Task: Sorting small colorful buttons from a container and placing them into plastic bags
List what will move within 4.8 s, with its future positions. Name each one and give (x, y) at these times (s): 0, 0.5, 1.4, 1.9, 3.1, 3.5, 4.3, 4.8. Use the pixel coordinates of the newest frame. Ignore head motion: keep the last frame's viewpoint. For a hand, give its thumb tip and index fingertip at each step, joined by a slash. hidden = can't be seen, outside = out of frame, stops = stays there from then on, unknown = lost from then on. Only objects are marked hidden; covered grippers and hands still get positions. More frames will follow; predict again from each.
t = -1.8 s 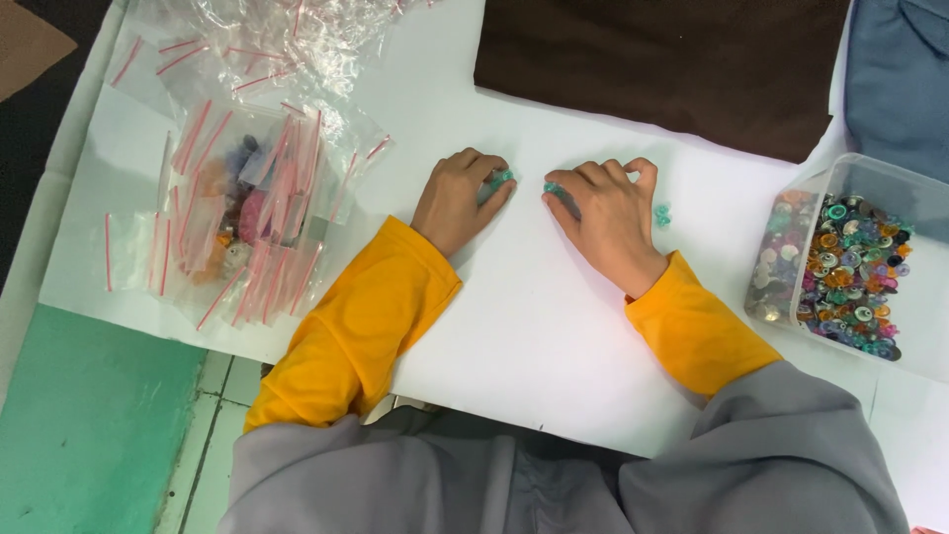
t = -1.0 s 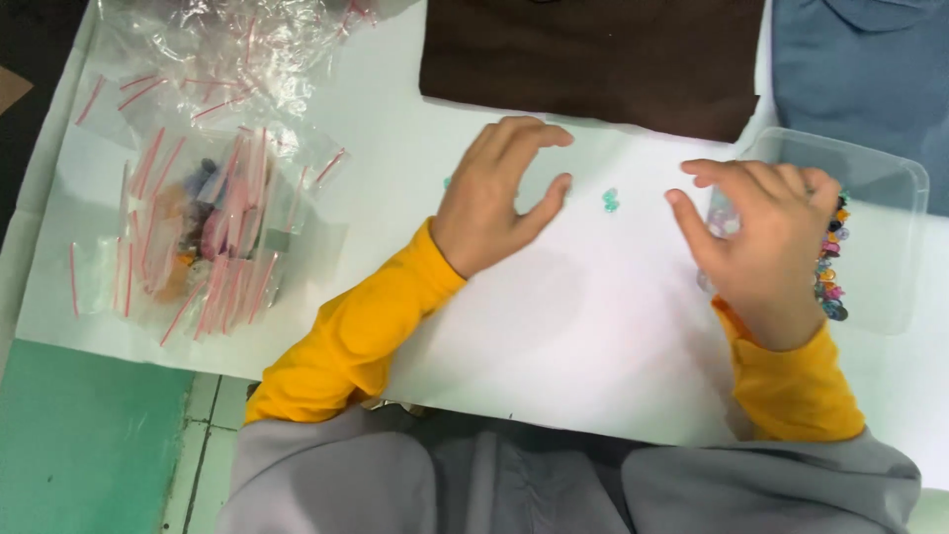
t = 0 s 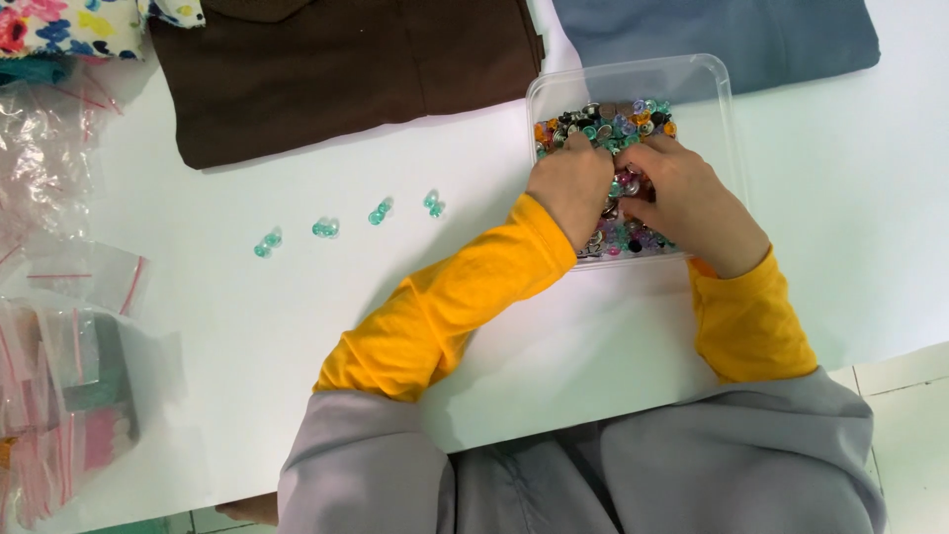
pair of teal buttons: hidden hidden hidden hidden (643, 127) (504, 210) (170, 276) (165, 282)
left hand: (593, 151)/(586, 163) (585, 216)/(595, 214) (611, 156)/(608, 164) (624, 156)/(599, 173) (642, 141)/(646, 120) (518, 214)/(515, 180) (231, 265)/(221, 255) (199, 269)/(177, 250)
right hand: (620, 205)/(623, 172) (632, 200)/(614, 172) (637, 186)/(644, 176) (639, 185)/(645, 186) (647, 140)/(655, 131) (536, 204)/(541, 184) (240, 252)/(219, 247) (233, 253)/(213, 243)

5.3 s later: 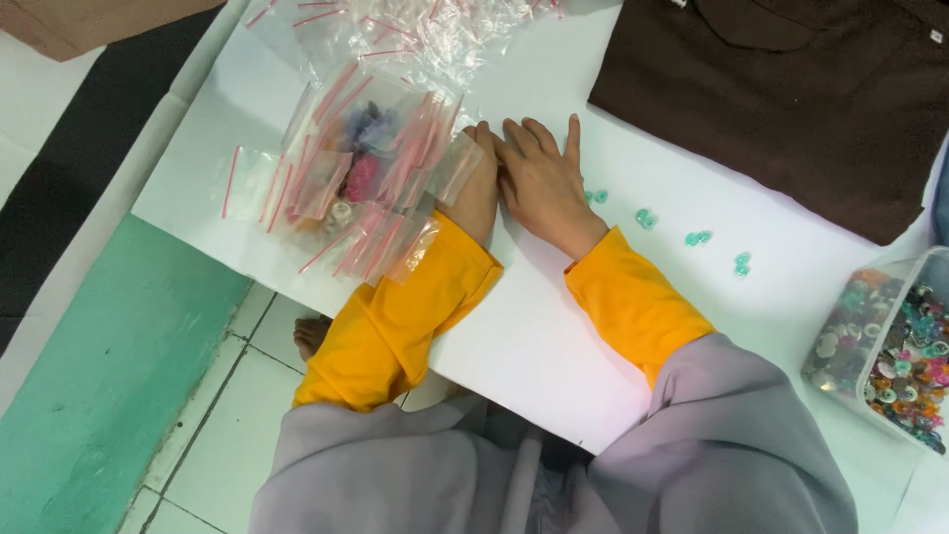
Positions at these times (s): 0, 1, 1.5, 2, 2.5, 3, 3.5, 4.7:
small clear zip bag: hidden (630, 183) (641, 212) (628, 208) (622, 221) (573, 130) (573, 132) (613, 219)
pair of teal buttons: (585, 185) (585, 185) (585, 185) (585, 185) (585, 185) (585, 185) hidden (616, 240)
left hand: (482, 146)/(483, 135) (647, 183)/(662, 148) (651, 232)/(656, 166) (647, 232)/(651, 166) (645, 245)/(655, 184) (599, 157)/(570, 78) (592, 152)/(588, 94) (606, 196)/(642, 197)
right hand: (503, 171)/(493, 144) (652, 184)/(643, 170) (639, 188)/(635, 191) (680, 184)/(648, 175) (646, 193)/(654, 201) (608, 199)/(602, 159) (601, 189)/(588, 179) (636, 201)/(638, 215)

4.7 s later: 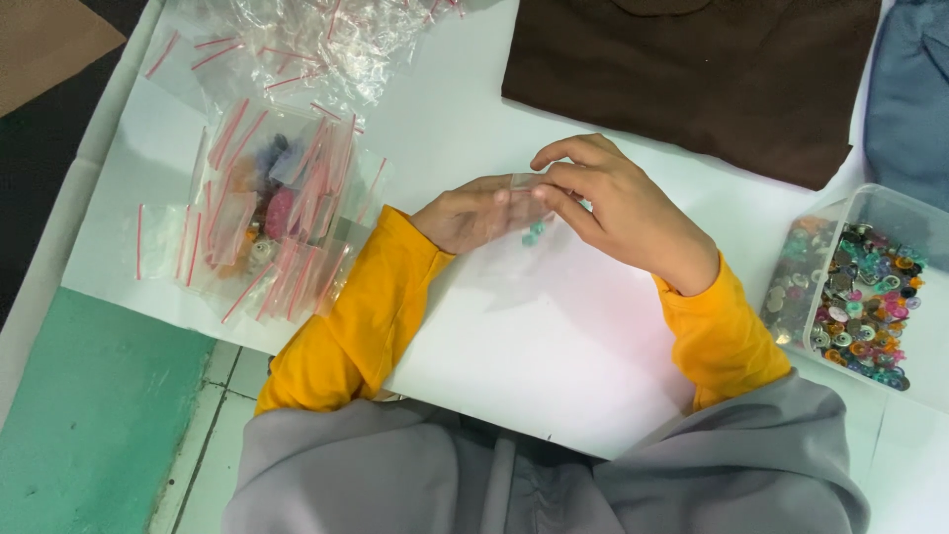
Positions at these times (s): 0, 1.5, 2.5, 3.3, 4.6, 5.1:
small clear zip bag: (525, 211) (531, 209) (533, 187) (589, 210) (593, 206) (601, 219)
left hand: (514, 189)/(552, 184) (512, 190)/(553, 168) (510, 152)/(557, 139) (574, 171)/(626, 169) (573, 169)/(625, 161) (588, 189)/(637, 182)
right hand: (541, 191)/(548, 203) (557, 182)/(537, 160) (599, 207)/(589, 198) (675, 179)/(660, 160) (676, 231)/(690, 200) (681, 182)/(679, 165)

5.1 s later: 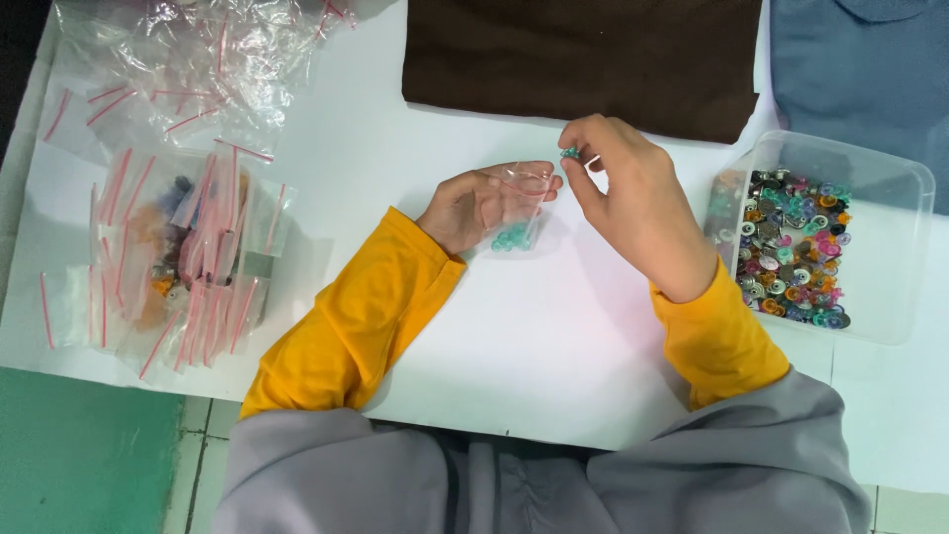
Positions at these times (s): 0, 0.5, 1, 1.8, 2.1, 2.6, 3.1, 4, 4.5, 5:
small clear zip bag: (517, 209) (517, 216) (492, 178) (548, 149) (535, 173) (560, 155) (546, 169) (564, 171) stops
left hand: (495, 182)/(548, 166) (502, 183)/(548, 168) (457, 152)/(516, 126) (530, 189)/(526, 174) (522, 183)/(514, 182) (532, 198)/(527, 170) (518, 198)/(523, 173) (531, 192)/(525, 164) stops
right hand: (575, 161)/(567, 145) (541, 182)/(521, 176) (502, 191)/(503, 190) (532, 180)/(534, 171) (529, 184)/(535, 179) (544, 178)/(539, 176) (530, 194)/(535, 180) (542, 179)/(538, 182) (546, 190)/(539, 179) (552, 189)/(542, 191)

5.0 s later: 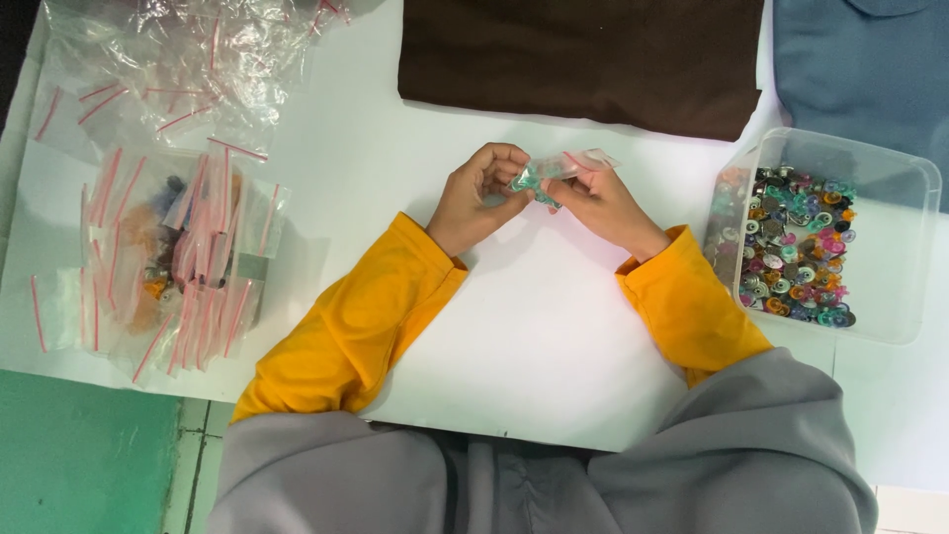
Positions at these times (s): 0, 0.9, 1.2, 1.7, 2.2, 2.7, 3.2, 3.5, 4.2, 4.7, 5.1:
small clear zip bag: (558, 172) (554, 146) (562, 150) (543, 140) (525, 151) (533, 142) (524, 141) (515, 138) (523, 139) (519, 136) (525, 151)
left hand: (532, 194)/(525, 161) (528, 176)/(524, 180) (532, 179)/(530, 180) (543, 195)/(534, 158) (537, 198)/(532, 178) (535, 187)/(524, 188) (533, 182)/(533, 165) stops
right hand: (549, 186)/(539, 188) (550, 161)/(547, 153) (540, 175)/(540, 163) (548, 170)/(552, 165) (546, 174)/(544, 173) (550, 169)/(545, 176) (537, 197)/(540, 161) (538, 197)/(535, 170) (537, 196)/(537, 175) (537, 187)/(536, 176) (540, 196)/(539, 182)

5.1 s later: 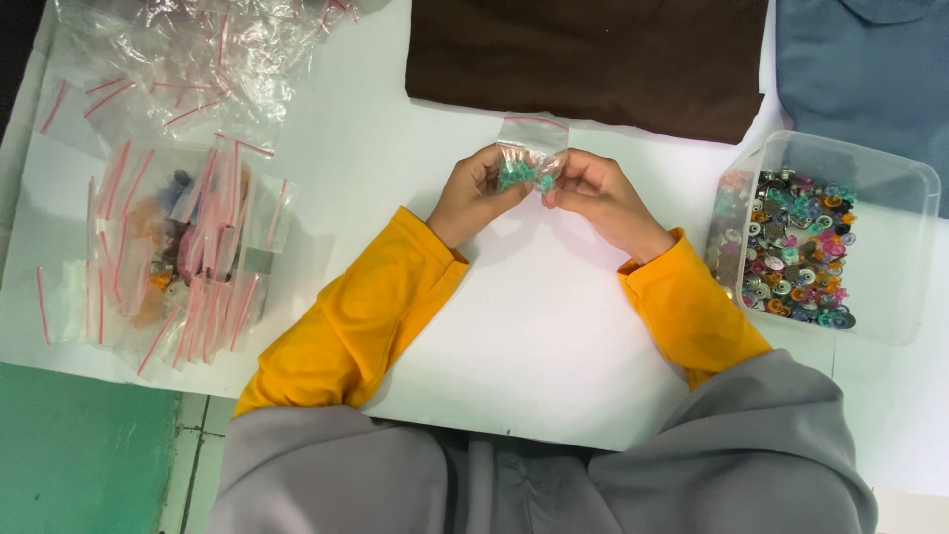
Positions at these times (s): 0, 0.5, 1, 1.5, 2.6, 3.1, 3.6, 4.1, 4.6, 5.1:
small clear zip bag: (529, 151) (531, 156) (529, 157) (530, 152) (549, 140) (547, 143) (553, 142) (562, 156) (563, 147) (561, 155)
left hand: (534, 184)/(534, 162) (534, 177)/(537, 165) (539, 177)/(536, 166) (524, 176)/(528, 168) (531, 171)/(527, 170) (531, 170)/(530, 176) (540, 196)/(535, 169) (541, 202)/(535, 173) (540, 198)/(533, 173) (534, 187)/(529, 180)
right hand: (543, 197)/(543, 183) (554, 181)/(546, 174) (545, 176)/(544, 175) (543, 176)/(537, 164) (563, 155)/(559, 163) (556, 158)/(555, 169) (553, 167)/(549, 156) (543, 183)/(542, 170) (566, 158)/(560, 148) (555, 169)/(552, 156)

